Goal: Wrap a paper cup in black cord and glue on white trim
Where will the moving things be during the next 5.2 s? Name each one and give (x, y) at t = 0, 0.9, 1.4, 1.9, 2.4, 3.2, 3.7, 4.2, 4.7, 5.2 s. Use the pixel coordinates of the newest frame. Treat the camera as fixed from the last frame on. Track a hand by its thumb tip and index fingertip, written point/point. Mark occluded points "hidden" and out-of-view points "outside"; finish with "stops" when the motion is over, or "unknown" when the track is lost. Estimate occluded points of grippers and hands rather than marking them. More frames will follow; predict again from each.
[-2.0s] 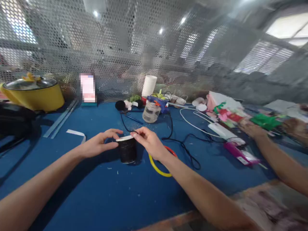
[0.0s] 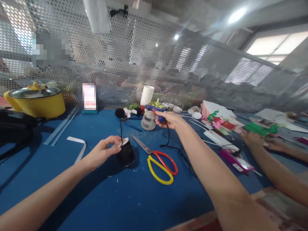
blue hot glue gun: (158, 112) (149, 140) (145, 147) (145, 147) (146, 146) (148, 142) (145, 148) (150, 138) stops
right hand: (154, 112)/(157, 116) (141, 149)/(145, 153) (139, 153)/(138, 150) (140, 153)/(139, 153) (140, 152)/(143, 158) (142, 150)/(147, 157) (138, 155)/(140, 159) (143, 146)/(150, 158) stops

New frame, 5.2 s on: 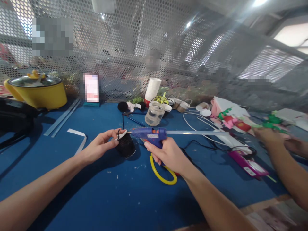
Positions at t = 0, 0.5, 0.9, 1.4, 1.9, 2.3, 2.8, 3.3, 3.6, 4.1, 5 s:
blue hot glue gun: (153, 135) (152, 137) (148, 144) (153, 134) (153, 134) (152, 136) (148, 143) (152, 133) (165, 117) (162, 105) (163, 107)
left hand: (121, 140)/(117, 143) (122, 140)/(117, 143) (122, 140)/(116, 143) (121, 140)/(116, 143) (121, 141)/(117, 143) (121, 141)/(116, 143) (122, 140)/(116, 143) (121, 141)/(115, 144) (121, 141)/(116, 143) (122, 143)/(115, 146) (123, 146)/(118, 147)
right hand: (145, 143)/(151, 154) (144, 146)/(153, 157) (140, 152)/(146, 161) (146, 142)/(152, 155) (145, 143)/(155, 155) (145, 144)/(153, 156) (140, 152)/(152, 165) (145, 140)/(152, 154) (156, 123)/(159, 126) (160, 103)/(160, 111) (127, 129)/(127, 134)

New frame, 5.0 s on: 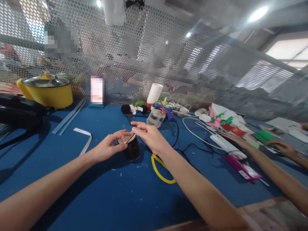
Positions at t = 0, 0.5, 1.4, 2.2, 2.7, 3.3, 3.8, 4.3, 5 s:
paper cup wrapped in black cord: (131, 148) (133, 152) (132, 152) (131, 152) (129, 155) (130, 154) (129, 157) (129, 148) (129, 148)
blue hot glue gun: (165, 111) (165, 111) (165, 111) (165, 111) (165, 111) (165, 111) (165, 111) (165, 111) (169, 102)
black cord: (131, 124) (140, 128) (139, 131) (135, 132) (135, 133) (137, 132) (135, 134) (129, 125) (129, 125)
left hand: (128, 144)/(124, 146) (129, 144)/(124, 148) (128, 145)/(124, 148) (126, 143)/(124, 147) (134, 148)/(129, 147) (133, 147)/(128, 150) (131, 147)/(129, 148) (130, 141)/(125, 144) (127, 142)/(122, 143)
right hand: (133, 129)/(132, 134) (142, 135)/(143, 138) (143, 136)/(142, 139) (137, 135)/(137, 138) (135, 138)/(136, 141) (137, 139)/(138, 144) (135, 142)/(137, 148) (166, 109)/(166, 111) (163, 109)/(165, 110)

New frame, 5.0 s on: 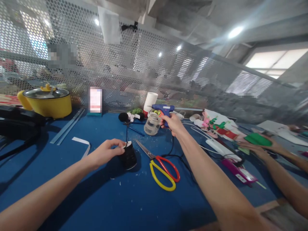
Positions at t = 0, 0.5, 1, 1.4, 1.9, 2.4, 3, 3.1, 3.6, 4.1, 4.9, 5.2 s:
blue hot glue gun: (165, 110) (154, 143) (152, 149) (150, 151) (152, 149) (153, 146) (152, 147) (152, 147) (152, 147) (153, 145) (150, 150) (154, 145)
right hand: (159, 116)/(161, 117) (146, 151)/(146, 156) (144, 156)/(145, 158) (143, 158)/(144, 161) (144, 156)/(145, 161) (146, 153)/(149, 161) (145, 155)/(149, 164) (144, 156)/(149, 165) (144, 155)/(149, 165) (145, 154)/(150, 163) (142, 158)/(148, 169) (146, 154)/(152, 164)

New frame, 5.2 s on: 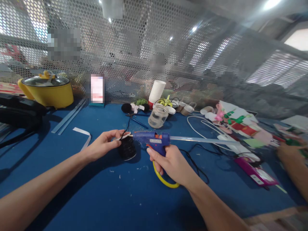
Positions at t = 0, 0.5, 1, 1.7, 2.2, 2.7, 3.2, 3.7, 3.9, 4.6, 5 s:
blue hot glue gun: (156, 140) (156, 138) (156, 140) (153, 145) (157, 137) (157, 138) (153, 145) (157, 138) (157, 136) (166, 107) (164, 108)
left hand: (124, 141)/(118, 143) (124, 141)/(117, 143) (124, 141)/(118, 143) (124, 142)/(118, 144) (123, 142)/(117, 143) (123, 142)/(117, 143) (124, 142)/(119, 143) (124, 141)/(117, 143) (123, 142)/(117, 142) (124, 146)/(119, 144) (123, 148)/(120, 145)
right hand: (147, 148)/(153, 160) (147, 147)/(153, 158) (147, 148)/(153, 159) (144, 153)/(149, 164) (148, 146)/(155, 158) (148, 147)/(154, 159) (143, 154)/(149, 165) (149, 147)/(155, 159) (149, 145)/(154, 157) (164, 106)/(165, 112) (165, 106)/(169, 113)

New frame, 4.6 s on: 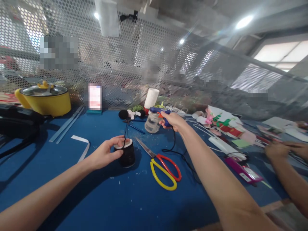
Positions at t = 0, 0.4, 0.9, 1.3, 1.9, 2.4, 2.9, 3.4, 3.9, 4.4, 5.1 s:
paper cup wrapped in black cord: (126, 154) (127, 155) (127, 158) (128, 157) (128, 156) (127, 156) (127, 157) (126, 161) (129, 162) (129, 165) (130, 158)
black cord: (126, 131) (126, 131) (126, 130) (136, 134) (135, 136) (135, 135) (135, 135) (134, 137) (134, 138) (132, 141) (126, 133)
left hand: (124, 152)/(119, 150) (123, 154)/(120, 152) (123, 155)/(121, 154) (123, 154)/(123, 153) (123, 153)/(123, 152) (122, 153)/(123, 152) (123, 154)/(123, 153) (130, 153)/(130, 156) (130, 155)/(129, 157) (129, 154)/(126, 156) (128, 151)/(125, 153)
right hand: (160, 113)/(160, 118) (161, 113)/(165, 120) (124, 138)/(127, 144) (138, 143)/(140, 147) (137, 144)/(139, 149) (135, 142)/(135, 142) (135, 142)/(134, 144) (134, 145)/(135, 148) (135, 146)/(136, 150) (133, 149)/(136, 153) (171, 111)/(174, 116)

